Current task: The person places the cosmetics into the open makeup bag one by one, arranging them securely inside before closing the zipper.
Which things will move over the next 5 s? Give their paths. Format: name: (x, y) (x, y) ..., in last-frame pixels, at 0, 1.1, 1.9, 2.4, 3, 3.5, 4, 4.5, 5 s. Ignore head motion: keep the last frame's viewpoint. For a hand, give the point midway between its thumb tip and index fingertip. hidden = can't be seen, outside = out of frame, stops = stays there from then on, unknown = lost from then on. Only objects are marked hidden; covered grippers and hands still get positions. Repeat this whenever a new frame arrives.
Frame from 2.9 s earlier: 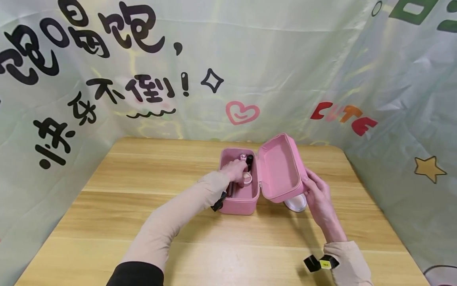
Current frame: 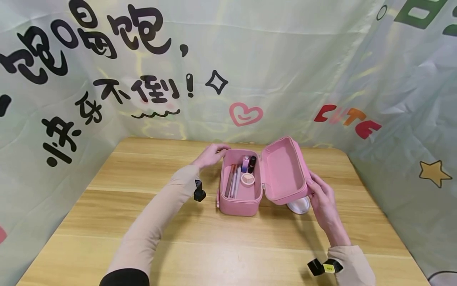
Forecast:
left hand: (232, 149) (222, 154) (218, 159) (213, 166) (213, 169) (215, 172) (218, 177) (216, 178) (216, 184)
right hand: (310, 175) (298, 187) (272, 195) (272, 189) (272, 181) (272, 178) (274, 176) (274, 175) (277, 172)

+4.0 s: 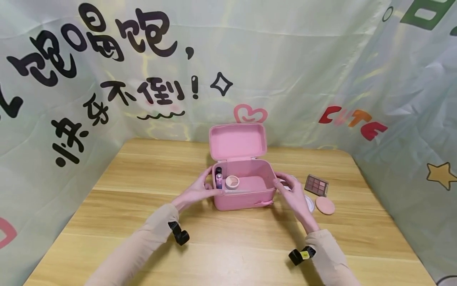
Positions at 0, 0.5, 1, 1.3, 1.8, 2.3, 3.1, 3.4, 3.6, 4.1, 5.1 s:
left hand: (223, 178) (221, 179) (221, 185) (223, 187) (225, 191) (223, 195) (200, 167) stops
right hand: (278, 177) (278, 177) (281, 173) (281, 172) (279, 167) (276, 164) (271, 160) (270, 159) (269, 158) (275, 159) (297, 179)

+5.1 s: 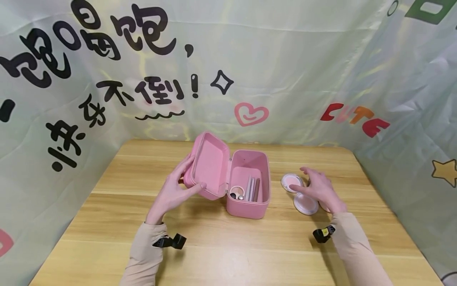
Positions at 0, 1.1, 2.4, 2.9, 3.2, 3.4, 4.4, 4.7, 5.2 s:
round lilac and pink compact: (292, 183) (292, 183) (292, 183) (292, 179) (291, 174) (289, 170) (256, 158) (246, 161) (242, 166)
right hand: (300, 178) (298, 180) (295, 183) (295, 179) (294, 175) (292, 171) (258, 158) (249, 162) (244, 169)

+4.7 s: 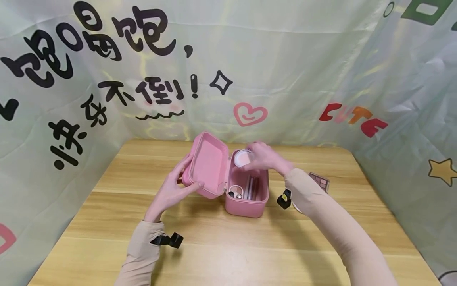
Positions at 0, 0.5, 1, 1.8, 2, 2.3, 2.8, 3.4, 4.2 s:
round lilac and pink compact: (243, 159) (239, 165) (237, 171) (238, 174) (238, 173) (238, 173) stops
right hand: (247, 161) (243, 168) (243, 174) (245, 177) (246, 176) (249, 177) (250, 177) (249, 176) (250, 165)

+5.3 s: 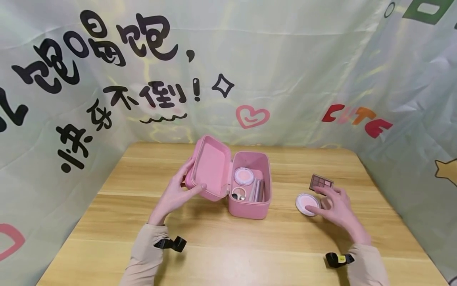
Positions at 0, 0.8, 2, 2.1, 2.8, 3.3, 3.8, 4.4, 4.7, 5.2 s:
round lilac and pink compact: (308, 204) (308, 204) (308, 204) (308, 202) (301, 187) (292, 175) (280, 163) (263, 157) (256, 158) (250, 162)
right hand: (315, 200) (314, 208) (313, 207) (313, 206) (306, 190) (298, 178) (286, 165) (269, 159) (261, 160) (255, 164)

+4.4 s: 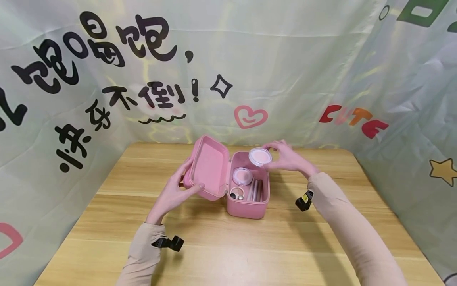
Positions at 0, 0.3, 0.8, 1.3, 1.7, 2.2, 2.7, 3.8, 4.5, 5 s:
round lilac and pink compact: (261, 157) (254, 158) (248, 162) (244, 167) (242, 171) stops
right hand: (267, 160) (259, 161) (253, 164) (251, 170) (251, 175) (248, 178) (248, 179) (252, 173) (267, 161) (297, 167)

